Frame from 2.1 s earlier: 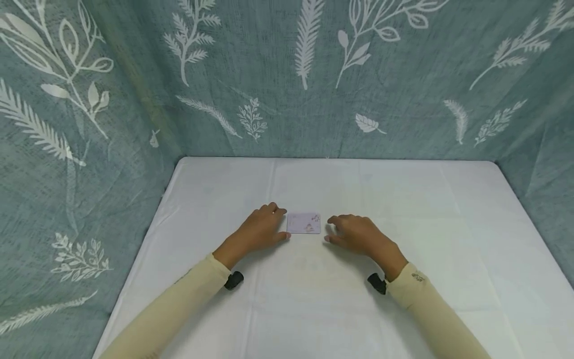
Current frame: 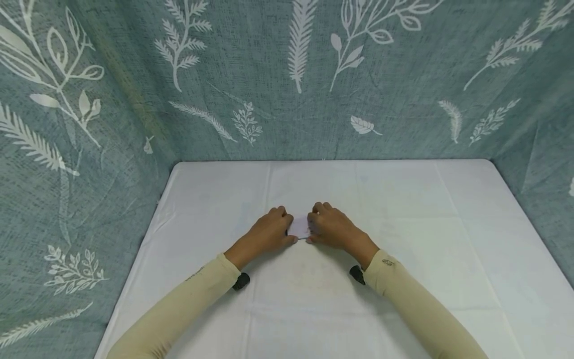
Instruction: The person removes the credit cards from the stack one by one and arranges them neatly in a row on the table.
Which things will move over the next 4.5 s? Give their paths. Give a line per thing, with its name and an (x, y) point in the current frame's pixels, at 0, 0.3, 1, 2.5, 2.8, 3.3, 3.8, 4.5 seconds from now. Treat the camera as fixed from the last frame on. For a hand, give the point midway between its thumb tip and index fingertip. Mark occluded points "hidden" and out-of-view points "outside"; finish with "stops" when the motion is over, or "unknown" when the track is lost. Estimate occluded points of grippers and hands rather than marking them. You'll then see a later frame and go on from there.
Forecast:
pale pink floral card: (301, 227) (301, 227) (300, 227) (302, 227) (301, 229) (302, 232) (303, 236) (303, 243)
left hand: (282, 231) (282, 231) (281, 227) (281, 227) (280, 229) (280, 233) (279, 237) (276, 244)
right hand: (296, 228) (295, 228) (295, 227) (296, 227) (297, 230) (299, 235) (300, 238) (300, 245)

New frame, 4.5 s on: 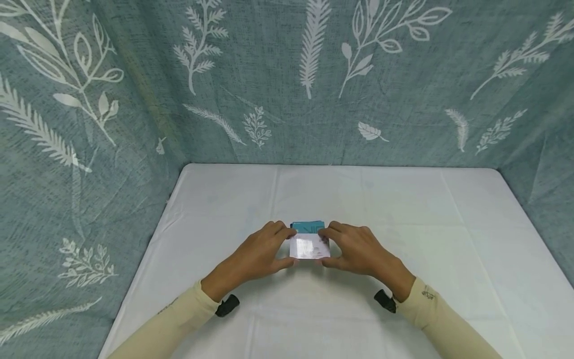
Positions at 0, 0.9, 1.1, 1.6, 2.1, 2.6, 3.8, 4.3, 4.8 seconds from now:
pale pink floral card: (309, 246) (306, 249) (305, 249) (303, 248) (300, 249) (300, 250) (293, 254) (287, 254) (283, 255)
left hand: (283, 246) (281, 247) (280, 247) (275, 249) (273, 249) (272, 251) (264, 255) (259, 254) (256, 255)
right hand: (307, 248) (307, 250) (307, 250) (304, 248) (302, 250) (303, 250) (297, 256) (292, 256) (287, 256)

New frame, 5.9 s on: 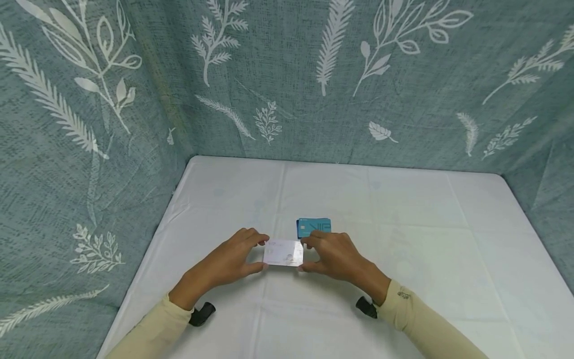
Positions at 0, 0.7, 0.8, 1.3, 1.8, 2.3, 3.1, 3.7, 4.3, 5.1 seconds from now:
pale pink floral card: (283, 252) (278, 253) (277, 253) (275, 256) (272, 257) (270, 258) (268, 257) (265, 258) stops
left hand: (257, 252) (252, 253) (252, 253) (250, 254) (247, 256) (245, 258) (243, 257) (242, 257) (240, 256) (237, 256)
right hand: (289, 255) (283, 257) (281, 257) (279, 257) (277, 259) (274, 260) (272, 261) (271, 261) (268, 260) (266, 260)

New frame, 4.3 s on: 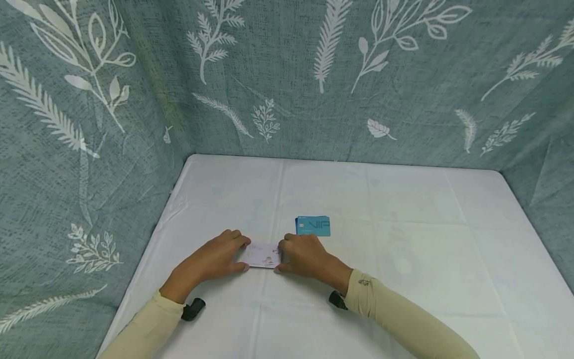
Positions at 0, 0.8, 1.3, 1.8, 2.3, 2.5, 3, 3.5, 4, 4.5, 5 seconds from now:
left hand: (239, 254) (235, 254) (236, 254) (236, 254) (236, 254) (235, 254) (236, 254) (235, 254) (236, 252) (254, 240) (270, 232)
right hand: (267, 258) (264, 258) (264, 257) (264, 257) (263, 257) (263, 257) (264, 256) (264, 256) (267, 254) (282, 240) (295, 234)

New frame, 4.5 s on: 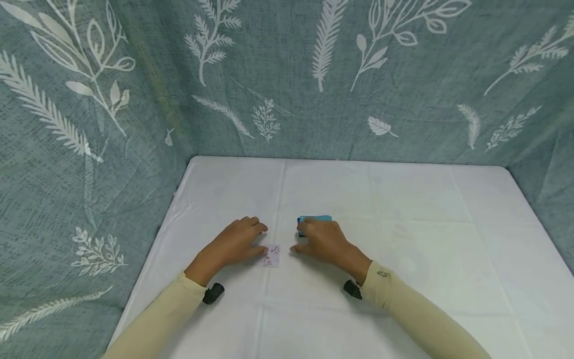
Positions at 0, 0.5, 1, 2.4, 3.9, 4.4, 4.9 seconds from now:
left hand: (256, 240) (272, 232) (283, 227) (294, 225) stops
right hand: (284, 240) (297, 233) (311, 226) stops

